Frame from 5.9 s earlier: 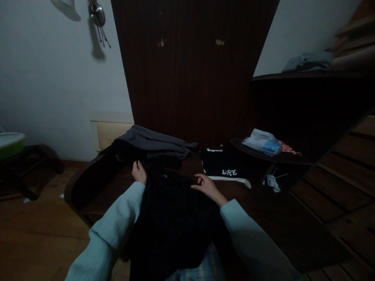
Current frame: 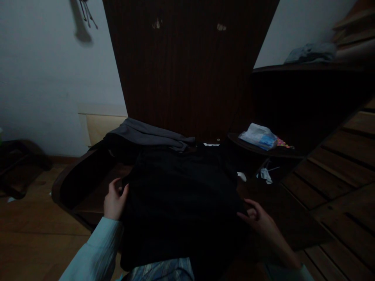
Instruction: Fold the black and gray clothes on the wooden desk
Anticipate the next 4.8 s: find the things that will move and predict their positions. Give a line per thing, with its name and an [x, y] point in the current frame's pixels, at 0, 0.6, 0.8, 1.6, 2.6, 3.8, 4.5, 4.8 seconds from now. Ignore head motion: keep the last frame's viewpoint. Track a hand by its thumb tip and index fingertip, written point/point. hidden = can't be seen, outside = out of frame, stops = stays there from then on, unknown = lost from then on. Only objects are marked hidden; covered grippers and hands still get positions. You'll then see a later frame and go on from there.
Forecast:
left hand: [127, 186]/[120, 180] [128, 185]/[121, 179] [128, 186]/[122, 179] [129, 204]/[129, 202] [134, 166]/[135, 164] [131, 195]/[132, 191] [129, 198]/[131, 192] [129, 199]/[134, 194]
right hand: [238, 212]/[242, 201] [255, 186]/[253, 178] [246, 185]/[246, 178] [195, 198]/[189, 188] [196, 200]/[191, 190] [169, 176]/[170, 172] [170, 174]/[166, 176] [168, 174]/[165, 176]

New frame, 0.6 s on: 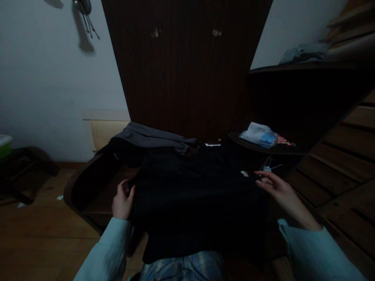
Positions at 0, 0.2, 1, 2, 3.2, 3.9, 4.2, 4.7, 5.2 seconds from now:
left hand: [134, 187]/[127, 181] [135, 187]/[129, 181] [136, 205]/[136, 203] [140, 167]/[141, 166] [138, 196]/[138, 192] [136, 198]/[138, 193] [136, 199]/[140, 195] [137, 199]/[139, 193] [137, 199]/[141, 197]
right hand: [257, 183]/[256, 176] [249, 183]/[249, 176] [199, 197]/[193, 187] [201, 199]/[195, 189] [173, 176]/[174, 172] [174, 175]/[170, 177] [172, 175]/[169, 176] [171, 171]/[166, 169] [173, 171]/[167, 170]

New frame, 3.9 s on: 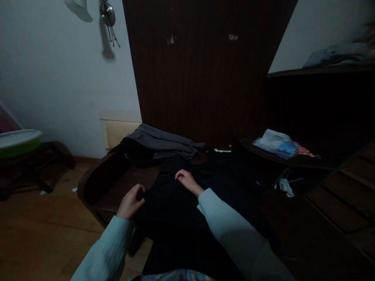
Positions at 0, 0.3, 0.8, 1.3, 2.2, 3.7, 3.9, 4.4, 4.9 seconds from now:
left hand: [142, 199]/[144, 194] [142, 200]/[146, 196] [142, 200]/[145, 193] [142, 200]/[146, 198] [149, 194]/[145, 197] [149, 196]/[152, 187] [148, 197]/[153, 190] [162, 173]/[160, 174] [162, 167]/[164, 164]
right hand: [180, 179]/[176, 180] [179, 178]/[175, 180] [178, 174]/[173, 172] [179, 175]/[174, 173] [179, 177]/[175, 176] [167, 173]/[166, 170] [166, 177]/[164, 174] [164, 184]/[163, 177] [164, 185]/[162, 178]

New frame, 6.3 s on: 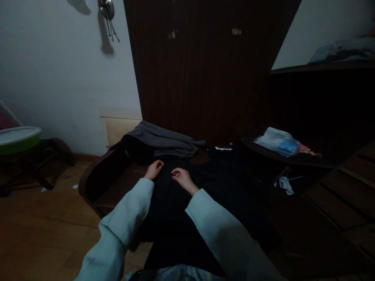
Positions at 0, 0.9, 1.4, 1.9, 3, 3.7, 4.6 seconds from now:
left hand: [162, 166]/[163, 166] [161, 171]/[161, 164] [162, 177]/[166, 172] [159, 190]/[162, 180] [166, 174]/[166, 167] [169, 168]/[168, 166] [175, 173]/[181, 168]
right hand: [173, 178]/[170, 174] [175, 176]/[169, 176] [174, 177]/[170, 175] [175, 177]/[171, 176] [182, 191]/[178, 181] [181, 191]/[178, 182] [185, 194]/[189, 179]

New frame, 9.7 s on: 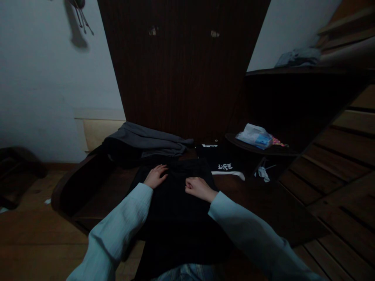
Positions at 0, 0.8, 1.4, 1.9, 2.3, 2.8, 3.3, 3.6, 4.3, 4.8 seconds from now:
left hand: [167, 176]/[168, 170] [167, 176]/[168, 170] [167, 175]/[168, 170] [166, 175]/[168, 170] [159, 170]/[164, 167] [144, 169]/[137, 167] [144, 170]/[141, 167] [145, 169]/[145, 168] [145, 174]/[141, 174] [143, 161]/[148, 155]
right hand: [186, 188]/[188, 190] [192, 179]/[193, 167] [195, 175]/[200, 164] [200, 188]/[197, 175] [199, 193]/[195, 182] [200, 193]/[195, 184] [206, 165]/[207, 164] [203, 166]/[202, 166] [208, 169]/[208, 170] [210, 154]/[207, 150]

